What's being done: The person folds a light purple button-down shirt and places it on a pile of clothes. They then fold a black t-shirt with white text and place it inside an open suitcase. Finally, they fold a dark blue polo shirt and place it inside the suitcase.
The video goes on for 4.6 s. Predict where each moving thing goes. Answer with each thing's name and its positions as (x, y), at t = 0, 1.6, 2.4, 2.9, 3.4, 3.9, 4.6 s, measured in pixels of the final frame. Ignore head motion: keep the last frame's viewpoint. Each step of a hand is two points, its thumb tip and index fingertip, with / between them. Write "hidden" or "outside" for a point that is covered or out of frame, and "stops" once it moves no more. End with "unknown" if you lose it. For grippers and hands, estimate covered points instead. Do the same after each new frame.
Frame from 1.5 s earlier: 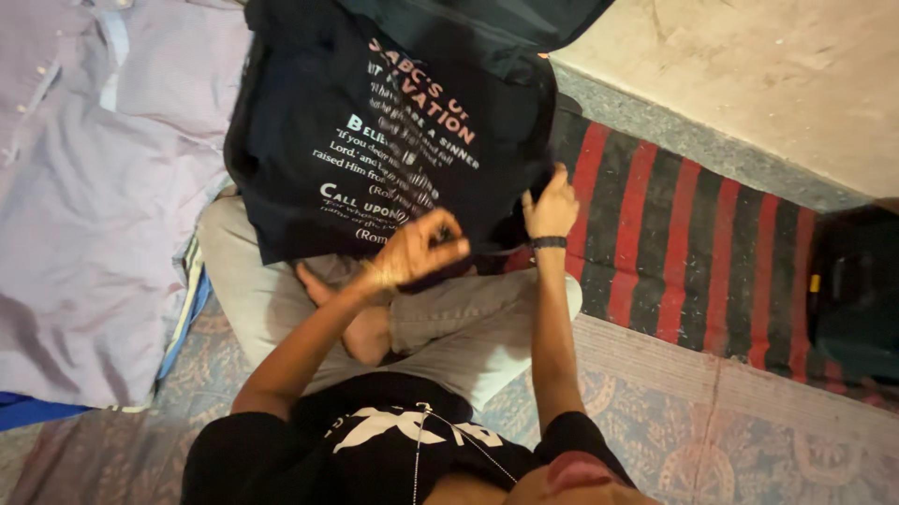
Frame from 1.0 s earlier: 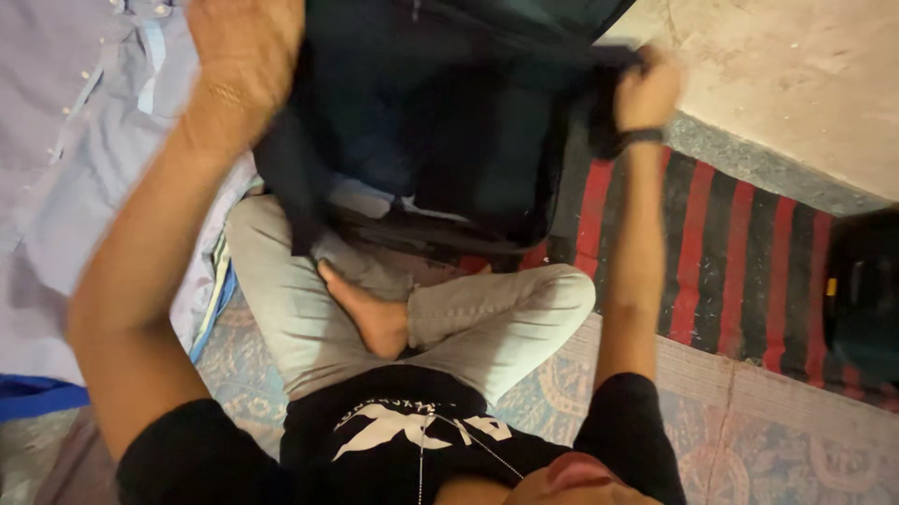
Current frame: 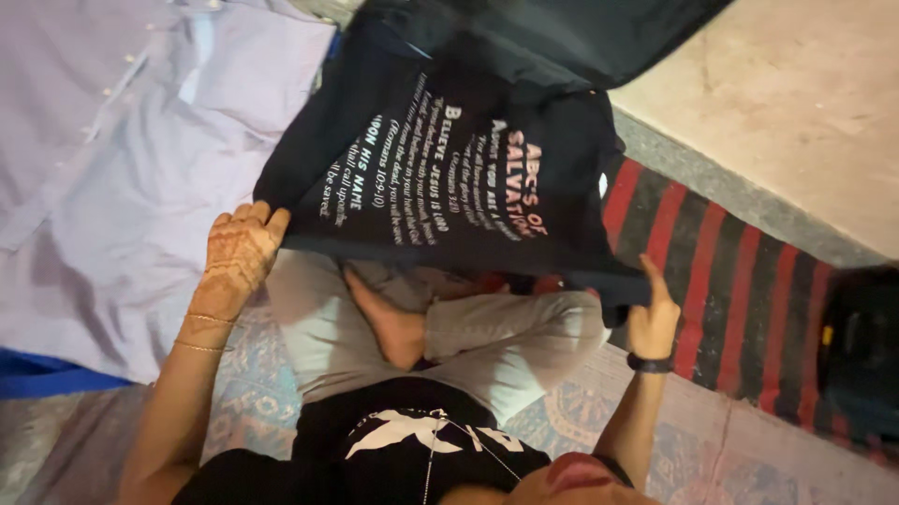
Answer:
black t-shirt with printed text: (442, 168) hidden (149, 135) (142, 151) (138, 165) (202, 123) (202, 123)
left hand: (271, 230)/(281, 214) outside (187, 348)/(185, 338) (214, 352)/(204, 341) (272, 276)/(256, 252) (335, 120)/(294, 112) (478, 186)/(475, 132)

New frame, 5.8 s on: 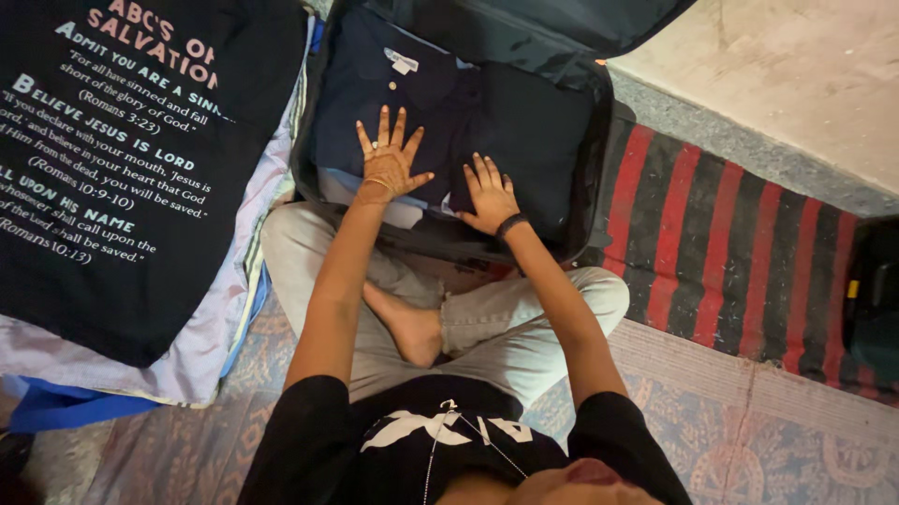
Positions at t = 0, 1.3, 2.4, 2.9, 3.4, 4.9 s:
dark blue polo shirt: (391, 112) (389, 118) hidden (507, 160) (508, 159) (459, 139)
left hand: (430, 178)/(420, 128) (425, 198)/(432, 153) unknown
right hand: (462, 216)/(468, 166) (460, 217)/(468, 167) (445, 211)/(455, 163) (444, 200)/(456, 158) (446, 200)/(460, 168) (508, 155)/(526, 139)

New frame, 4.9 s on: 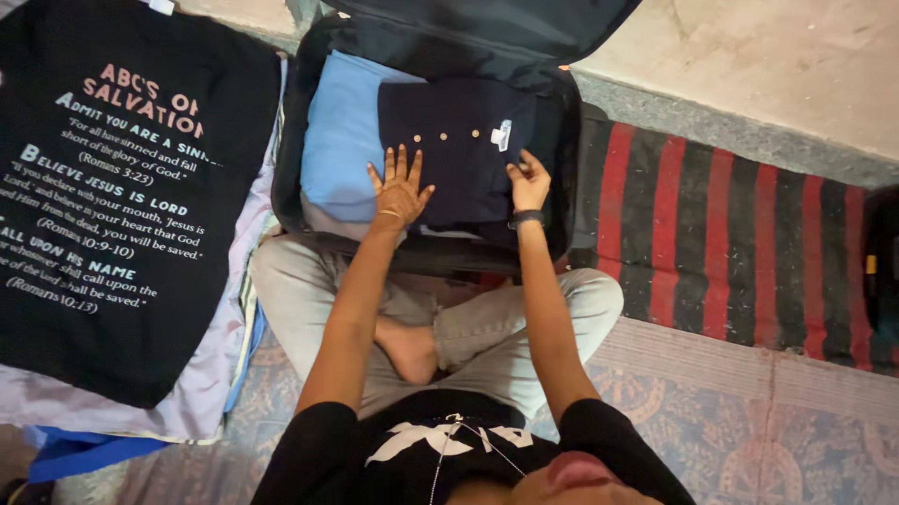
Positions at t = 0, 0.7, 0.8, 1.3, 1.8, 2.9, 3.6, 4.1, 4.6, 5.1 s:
dark blue polo shirt: (461, 154) (465, 155) (467, 155) (431, 148) (382, 152) (392, 155) stops
left hand: (433, 185)/(417, 150) (352, 162)/(346, 121) (317, 152)/(312, 115) (314, 162)/(307, 150) (322, 164)/(319, 149) (321, 167)/(315, 150) (318, 166)/(310, 149) stops
right hand: (509, 163)/(525, 146) (497, 161)/(497, 153) (499, 152)/(498, 145) (433, 95)/(449, 79) (324, 164)/(321, 108) (518, 162)/(534, 153) (444, 171)/(465, 133) (435, 187)/(438, 146) (431, 191)/(424, 163) (432, 190)/(426, 167)

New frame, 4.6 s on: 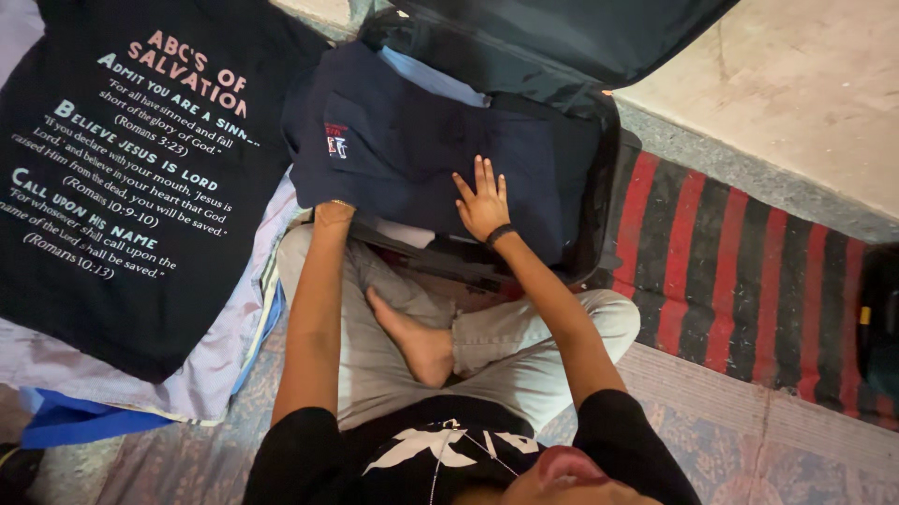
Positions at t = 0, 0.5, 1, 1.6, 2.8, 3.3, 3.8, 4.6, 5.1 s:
dark blue polo shirt: (424, 154) (425, 156) (425, 155) (422, 152) (426, 158) (432, 160) (418, 155) (425, 158) (461, 159)
right hand: (459, 202)/(456, 173) (460, 201)/(457, 177) (459, 201)/(458, 176) (463, 197)/(465, 171) (508, 182)/(510, 174) (591, 132)/(589, 121) (457, 168)/(478, 123) (557, 133)/(554, 125) (641, 195)/(668, 184)

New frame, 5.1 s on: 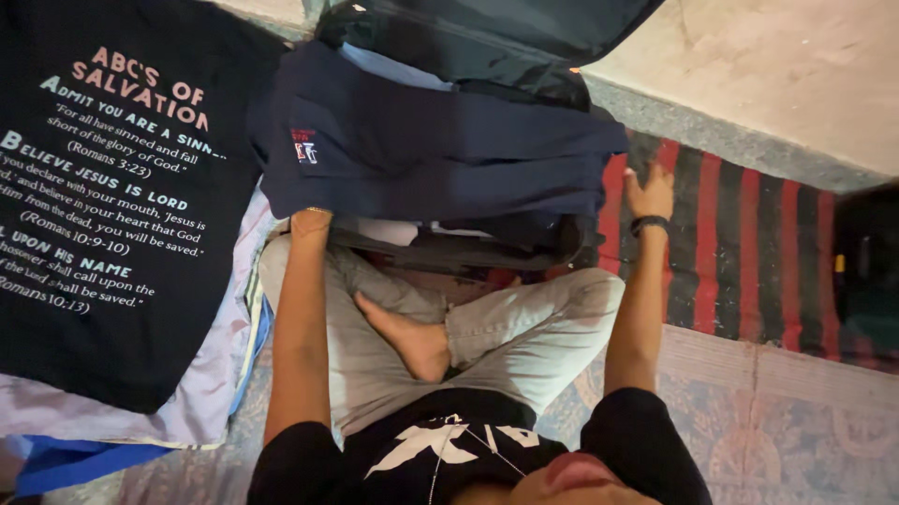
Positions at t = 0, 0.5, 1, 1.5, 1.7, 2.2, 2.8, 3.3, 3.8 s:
left hand: (324, 164)/(309, 150) (322, 163)/(307, 149) (323, 162)/(308, 148) (319, 158)/(304, 144) (318, 159)/(302, 145) (317, 162)/(301, 148) (246, 157)/(228, 148) (528, 408)/(634, 322) outside
right hand: (623, 168)/(648, 154) (605, 178)/(610, 173) (650, 199)/(657, 190) (604, 122)/(617, 108) (622, 122)/(635, 118) (559, 158)/(592, 121) (552, 166)/(577, 122) (556, 168)/(582, 128) (601, 231)/(605, 204)

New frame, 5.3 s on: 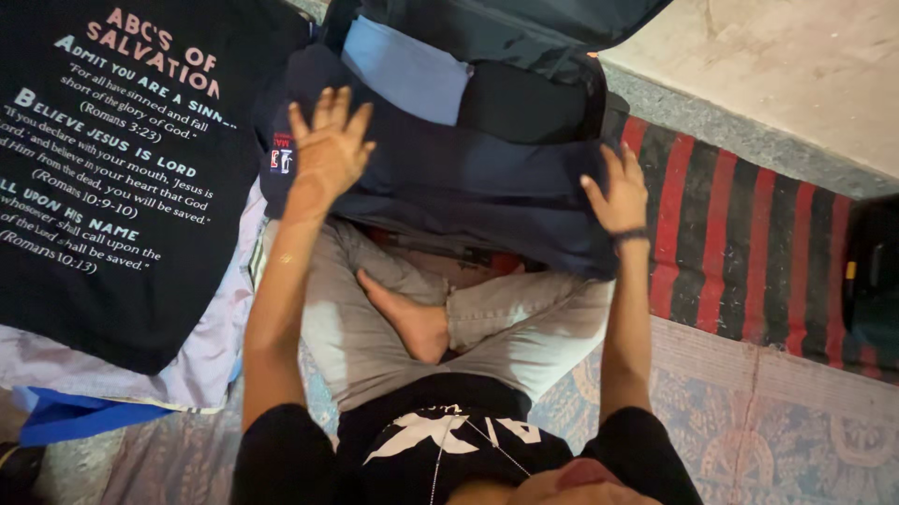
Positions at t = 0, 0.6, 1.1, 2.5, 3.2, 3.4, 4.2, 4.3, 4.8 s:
left hand: (365, 146)/(361, 108) (382, 143)/(376, 114) (379, 144)/(374, 114) (375, 143)/(371, 122) stops
right hand: (584, 183)/(606, 150) (563, 177)/(587, 142) stops

